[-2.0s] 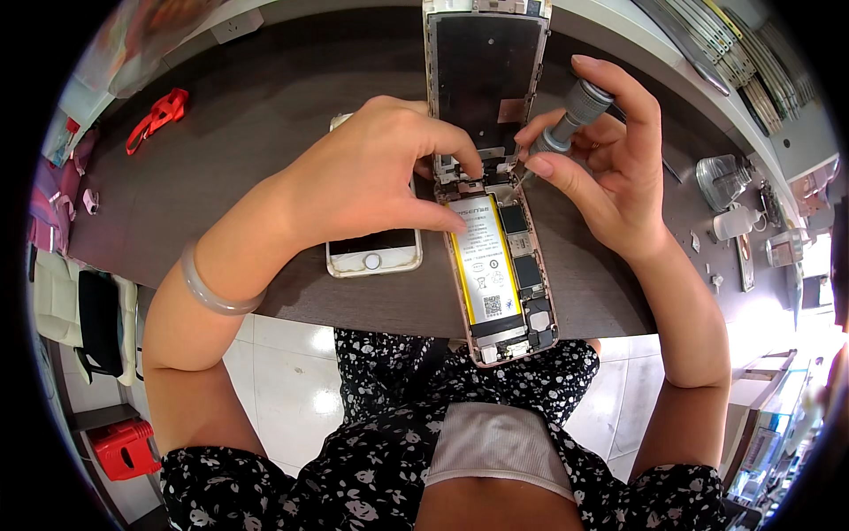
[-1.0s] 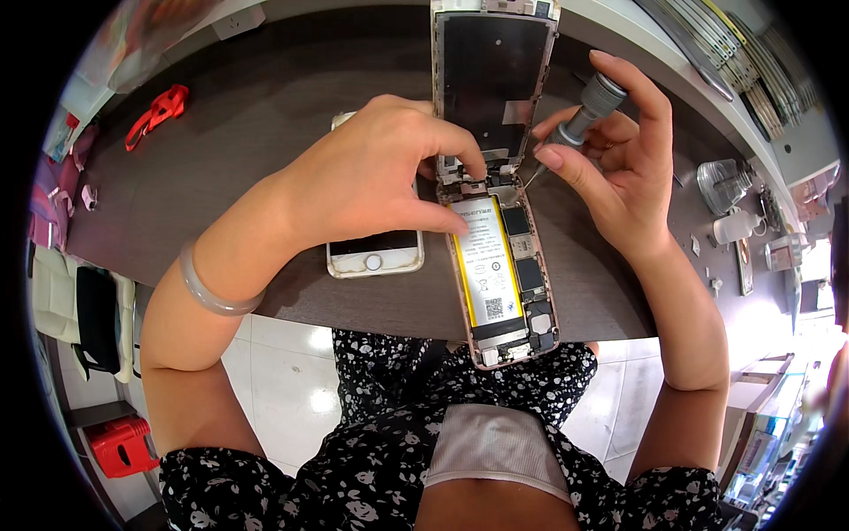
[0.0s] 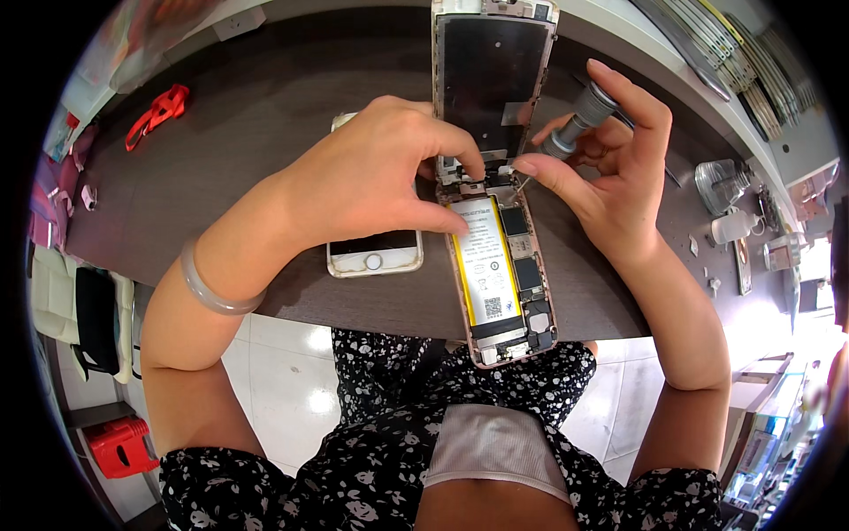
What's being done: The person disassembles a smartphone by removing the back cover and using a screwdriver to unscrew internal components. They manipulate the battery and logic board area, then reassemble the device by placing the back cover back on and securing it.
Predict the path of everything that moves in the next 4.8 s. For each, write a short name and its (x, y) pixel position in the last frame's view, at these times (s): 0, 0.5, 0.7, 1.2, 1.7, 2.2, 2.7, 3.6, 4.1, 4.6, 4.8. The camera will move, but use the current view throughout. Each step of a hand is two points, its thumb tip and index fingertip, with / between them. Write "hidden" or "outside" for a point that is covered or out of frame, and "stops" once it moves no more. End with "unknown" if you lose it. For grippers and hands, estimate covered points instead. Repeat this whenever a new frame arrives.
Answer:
gray precision screwdriver: (569, 133) (563, 126) (567, 132) (562, 129) (557, 131) (622, 91) (605, 82) (605, 83) (630, 104) (558, 132) (559, 133)
right hand: (521, 162)/(582, 65) (555, 161)/(572, 57) (563, 155)/(578, 62) (556, 161)/(572, 61) (539, 172)/(564, 63) (588, 133)/(654, 27) (580, 113)/(590, 86) (577, 101)/(592, 91) (579, 120)/(598, 87) (527, 179)/(572, 64) (524, 182)/(566, 69)

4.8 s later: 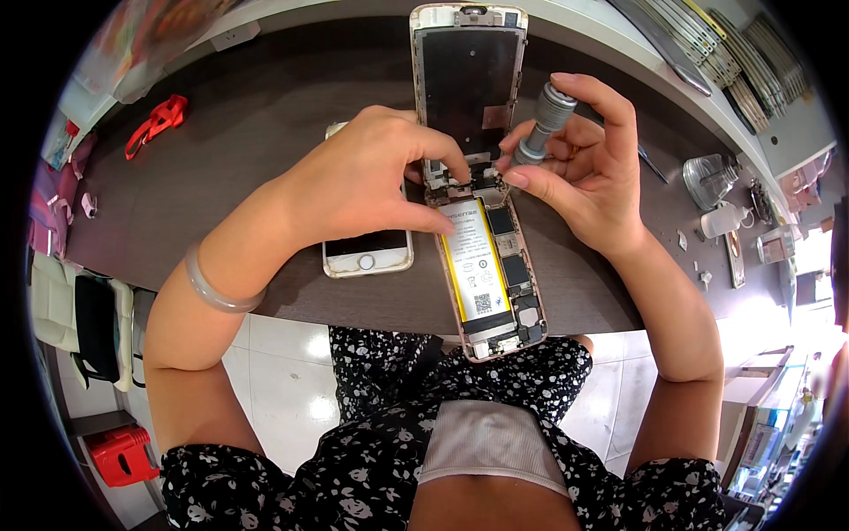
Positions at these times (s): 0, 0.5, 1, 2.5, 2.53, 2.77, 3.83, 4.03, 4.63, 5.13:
gray precision screwdriver: (540, 135) (545, 141) (545, 142) (542, 139) (541, 137) (539, 138) (590, 75) (590, 77) (582, 81) (588, 110)
right hand: (509, 183)/(545, 74) (506, 188)/(560, 86) (504, 187)/(555, 87) (534, 175)/(564, 82) (534, 174)/(563, 82) (534, 175)/(560, 79) (563, 100)/(579, 89) (561, 100)/(576, 86) (556, 108)/(574, 90) (585, 127)/(579, 120)

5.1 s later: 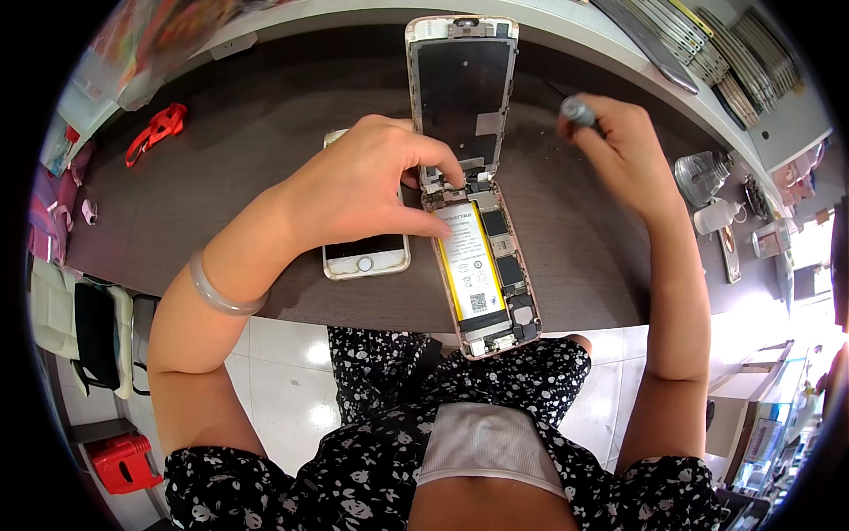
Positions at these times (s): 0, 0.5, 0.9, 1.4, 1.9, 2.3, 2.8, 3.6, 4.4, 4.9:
gray precision screwdriver: (577, 113) (569, 140) (565, 192) (511, 221) (504, 220) (509, 224) (575, 141) (526, 146) (531, 223) (512, 198)
white phone screen with black backing: (462, 97) (462, 97) (463, 97) (469, 97) (472, 97) (479, 99) (476, 98) (469, 99) (473, 97) (475, 94)
right hand: (574, 129)/(569, 122) (569, 151)/(566, 143) (529, 182)/(519, 160) (506, 218)/(476, 195) (504, 216)/(481, 197) (508, 224)/(498, 200) (573, 150)/(561, 123) (532, 149)/(518, 132) (529, 214)/(517, 198) (514, 205)/(510, 184)

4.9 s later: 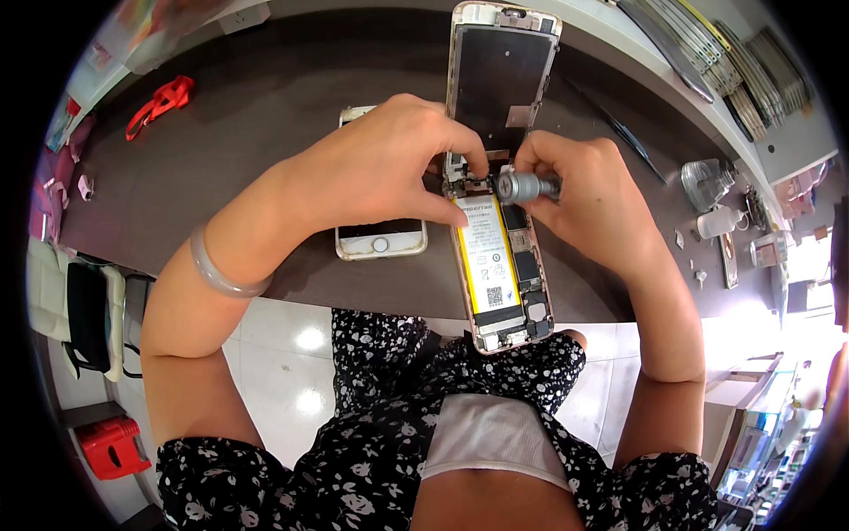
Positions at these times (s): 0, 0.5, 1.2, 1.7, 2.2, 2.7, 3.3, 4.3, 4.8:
gray precision screwdriver: (528, 187) (528, 159) (575, 260) (628, 206) (608, 212) (598, 192) (568, 134) (585, 144) (587, 138)
open rose-gold phone body with battery: (497, 262) (497, 261) (498, 242) stops
left hand: (450, 220)/(469, 174) (455, 218)/(472, 169) (452, 205)/(466, 153) (455, 205)/(463, 153) (459, 216)/(461, 157) (473, 225)/(467, 158) stops
right hand: (529, 195)/(528, 174) (523, 184)/(525, 167) (551, 273)/(547, 259) (599, 188)/(577, 211) (592, 174)/(582, 228) (588, 154)/(581, 185) (528, 117)/(565, 175) (571, 99)/(579, 128) (572, 93)/(576, 132)

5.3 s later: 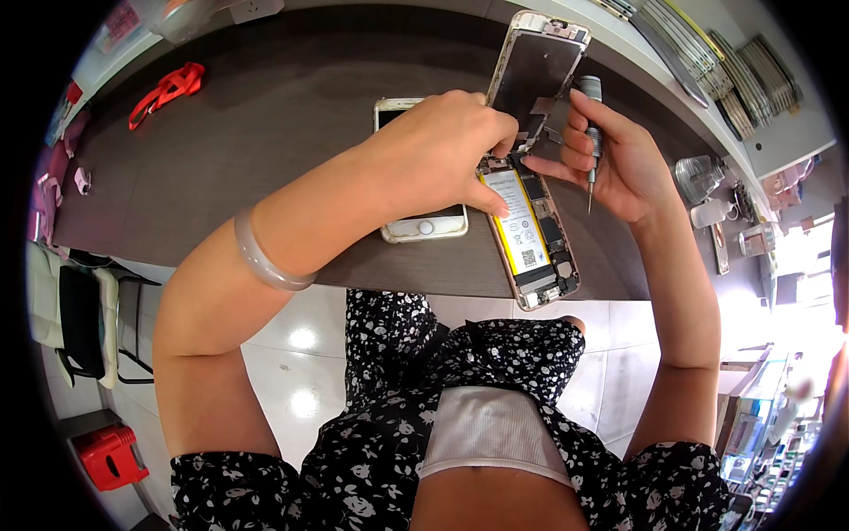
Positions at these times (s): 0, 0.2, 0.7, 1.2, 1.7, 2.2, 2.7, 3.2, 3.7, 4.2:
gray precision screwdriver: (593, 133) (593, 130) (586, 125) (597, 143) (598, 140) (574, 121) (596, 132) (596, 142) (601, 132) (626, 135)
white phone screen with black backing: (536, 77) (536, 78) (536, 77) (537, 76) (537, 75) (533, 72) (536, 76) (535, 75) (538, 76) (529, 46)
left hand: (492, 212)/(492, 155) (493, 212)/(494, 154) (495, 213)/(489, 155) (493, 212)/(491, 153) (493, 213)/(494, 153) (496, 211)/(491, 152) (493, 212)/(494, 153) (494, 212)/(491, 154) (497, 198)/(497, 152) (499, 127)/(516, 115)
right hand: (580, 92)/(586, 124) (576, 94)/(580, 126) (569, 83)/(570, 119) (592, 102)/(594, 123) (592, 104)/(587, 134) (558, 78)/(552, 113) (589, 92)/(591, 118) (586, 105)/(586, 130) (596, 95)/(593, 122) (625, 96)/(619, 122)

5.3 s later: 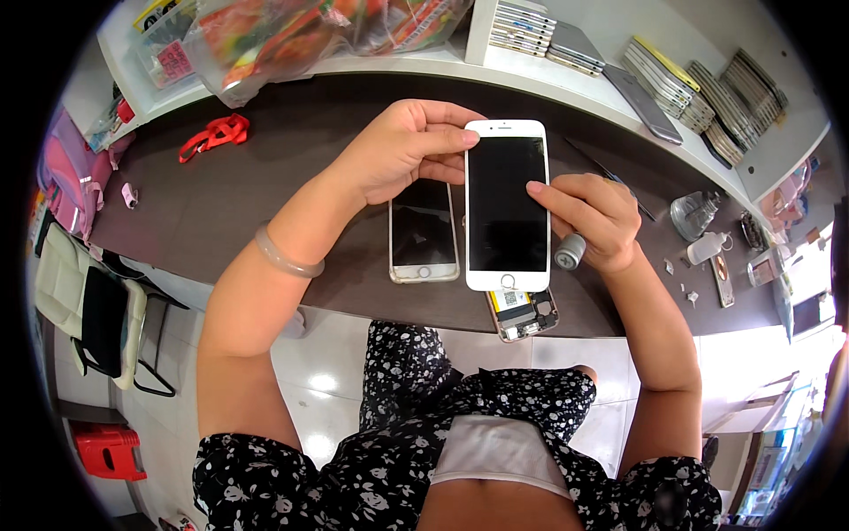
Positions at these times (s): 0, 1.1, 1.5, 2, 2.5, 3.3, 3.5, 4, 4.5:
gray precision screwdriver: (570, 251) (556, 239) (569, 221) (566, 212) (533, 257) (461, 255) (484, 224) (575, 109) (593, 170)
white phone screen with black backing: (507, 204) (500, 196) (445, 181) (425, 188) (387, 162) (353, 175) (347, 182) stops
worn white phone screen with silver backing: (423, 226) (423, 226) (423, 226) (423, 226) (423, 226) (419, 211) (425, 191) (490, 120) (518, 177)
left hand: (479, 135)/(489, 130) (472, 129)/(486, 119) (435, 116)/(456, 111) (421, 137)/(438, 137) (391, 126)/(409, 126) (404, 137)/(398, 126) (418, 150)/(441, 134) (455, 147)/(451, 157) (497, 207)/(466, 206)
right hand: (551, 212)/(537, 185) (546, 209)/(525, 182) (535, 192)/(535, 171) (535, 190)/(534, 173) (503, 246)/(500, 223) (472, 265)/(445, 220) (478, 226)/(459, 191) (532, 114)/(534, 87) (549, 172)/(550, 142)

